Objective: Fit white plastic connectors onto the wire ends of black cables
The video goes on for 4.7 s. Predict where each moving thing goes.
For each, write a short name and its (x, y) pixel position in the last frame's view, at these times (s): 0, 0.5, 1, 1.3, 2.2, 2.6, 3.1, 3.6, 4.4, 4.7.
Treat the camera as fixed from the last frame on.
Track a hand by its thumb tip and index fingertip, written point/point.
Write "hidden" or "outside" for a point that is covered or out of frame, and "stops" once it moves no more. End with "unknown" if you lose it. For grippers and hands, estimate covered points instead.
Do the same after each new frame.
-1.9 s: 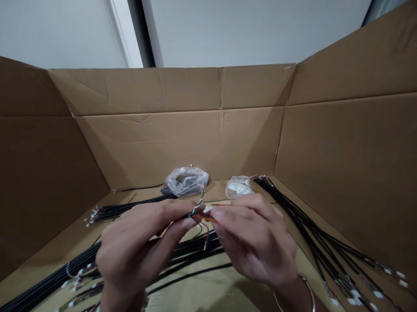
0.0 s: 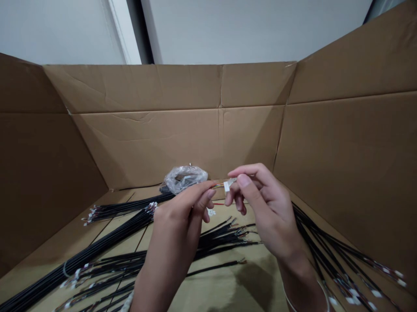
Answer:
black cable with colored wire ends: (217, 187) (212, 186) (209, 186) (211, 187) (194, 205) (194, 206) (198, 204) (194, 207) (192, 206) (191, 205)
left hand: (210, 191)/(223, 189) (207, 191)/(219, 187) (209, 190)/(217, 187) (205, 195)/(213, 191) (211, 194)/(222, 201) (215, 194)/(222, 195) (219, 194)/(226, 196) (213, 194)/(218, 205) (211, 194)/(215, 202) (209, 191)/(213, 196)
right hand: (235, 176)/(229, 180) (227, 181)/(223, 184) (224, 185)/(224, 186) (222, 182)/(224, 187) (217, 195)/(217, 196) (224, 196)/(217, 198) (221, 198)/(222, 206) (218, 201)/(221, 208) (216, 197)/(217, 203) (215, 198)/(212, 202)

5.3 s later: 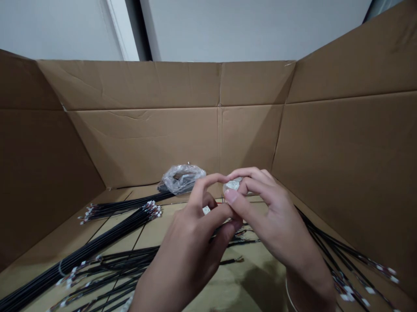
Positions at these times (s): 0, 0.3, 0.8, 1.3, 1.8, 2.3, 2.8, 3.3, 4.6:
black cable with colored wire ends: (218, 203) (218, 199) (196, 208) (195, 208) (207, 198) (203, 200) (203, 201) (202, 199) (202, 194)
small white plastic connector: hidden hidden (225, 202) (220, 198) (214, 198) (210, 199) (209, 200) (208, 199) (211, 193)
left hand: (226, 217)/(237, 227) (222, 214)/(235, 220) (217, 204)/(221, 216) (215, 200)/(216, 211) (210, 196)/(212, 212) (205, 195)/(206, 212) (204, 195)/(206, 215) (206, 195)/(203, 213) (200, 197)/(208, 206)
right hand: (226, 189)/(238, 212) (231, 196)/(236, 211) (218, 202)/(223, 215) (212, 198)/(221, 205) (209, 200)/(214, 200) (202, 202)/(208, 198) (201, 204)/(207, 200) (200, 202)/(206, 202) (205, 191)/(210, 203)

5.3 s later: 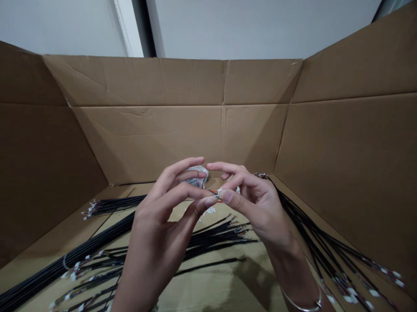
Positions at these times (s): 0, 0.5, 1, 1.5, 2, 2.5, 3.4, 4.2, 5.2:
black cable with colored wire ends: (211, 192) (196, 197) (194, 201) (200, 184) (202, 184) (209, 192) (212, 197) (209, 199) (193, 217)
small white plastic connector: (220, 193) (221, 188) (221, 189) (216, 201) (219, 192) (220, 192) (219, 197) (216, 200) (212, 196)
left hand: (209, 196)/(216, 209) (208, 190)/(214, 195) (210, 191)/(217, 194) (208, 192)/(209, 205) (212, 189)/(214, 203) (209, 192)/(209, 210) stops
right hand: (211, 192)/(219, 204) (216, 184)/(220, 198) (216, 186)/(214, 195) (209, 206)/(211, 198) (217, 190)/(216, 200) (214, 188)/(218, 204) (213, 195)/(222, 208) (211, 196)/(219, 211) (206, 193)/(214, 205)

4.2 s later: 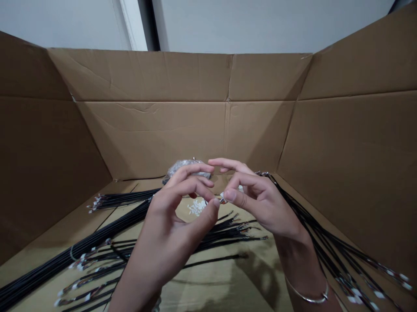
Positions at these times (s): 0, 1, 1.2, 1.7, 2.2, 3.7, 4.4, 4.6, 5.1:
black cable with colored wire ends: (216, 196) (199, 213) (198, 214) (199, 213) (200, 205) (204, 202) (207, 202) (205, 204) (205, 205)
small white plastic connector: (223, 197) (219, 193) (218, 192) (219, 192) (218, 186) (230, 176) (232, 182) (231, 183) (229, 183)
left hand: (222, 197)/(218, 210) (218, 191)/(218, 207) (220, 192)/(220, 209) (222, 194)/(221, 211) (214, 191)/(219, 196) (215, 185)/(217, 183) (214, 189)/(224, 183) (213, 189)/(222, 190) (211, 188)/(220, 194)
right hand: (217, 193)/(225, 208) (212, 189)/(220, 201) (213, 187)/(219, 202) (212, 188)/(221, 203) (214, 182)/(223, 194) (230, 174)/(229, 186) (230, 179)/(230, 190) (230, 183)/(227, 191) (229, 182)/(222, 178)

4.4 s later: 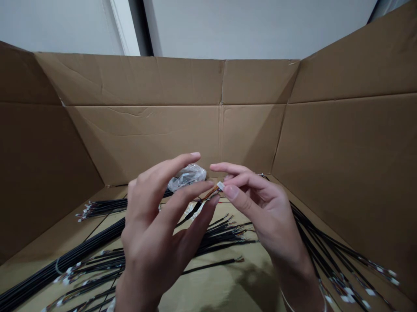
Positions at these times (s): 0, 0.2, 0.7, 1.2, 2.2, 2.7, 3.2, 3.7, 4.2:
black cable with colored wire ends: (195, 208) (194, 210) (193, 211) (192, 210) (191, 209) (191, 209) (196, 194) (199, 194) (205, 195)
left hand: (204, 194)/(212, 188) (202, 194)/(211, 195) (200, 193)/(208, 199) (199, 192)/(207, 197) (197, 192)/(206, 199) (199, 192)/(206, 197) (205, 200)/(215, 209) (207, 196)/(217, 211) (206, 200)/(219, 216)
right hand: (219, 184)/(219, 195) (218, 188)/(216, 196) (218, 187)/(210, 184) (220, 189)/(215, 180) (223, 194)/(203, 183) (218, 205)/(188, 165) (208, 194)/(197, 160) (215, 186)/(188, 169) (215, 188)/(186, 167)

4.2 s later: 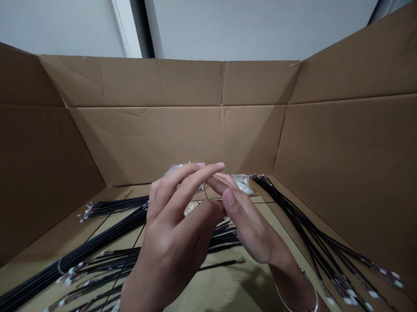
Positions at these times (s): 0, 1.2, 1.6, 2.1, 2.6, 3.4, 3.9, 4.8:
black cable with colored wire ends: (206, 196) (227, 199) (224, 201) (222, 200) (219, 194) (219, 196) (217, 199) (225, 201)
left hand: (208, 201)/(220, 217) (228, 200)/(231, 207) (225, 199)/(228, 207) (228, 203)/(229, 218) (227, 205)/(224, 222) (225, 202)/(221, 222) (223, 201)/(222, 219) (227, 204)/(227, 222)
right hand: (216, 190)/(188, 168) (244, 169)/(204, 153) (235, 177)/(205, 155) (220, 187)/(212, 188) (215, 200)/(217, 198) (214, 201)/(213, 196) (214, 193)/(213, 200) (219, 192)/(225, 197)

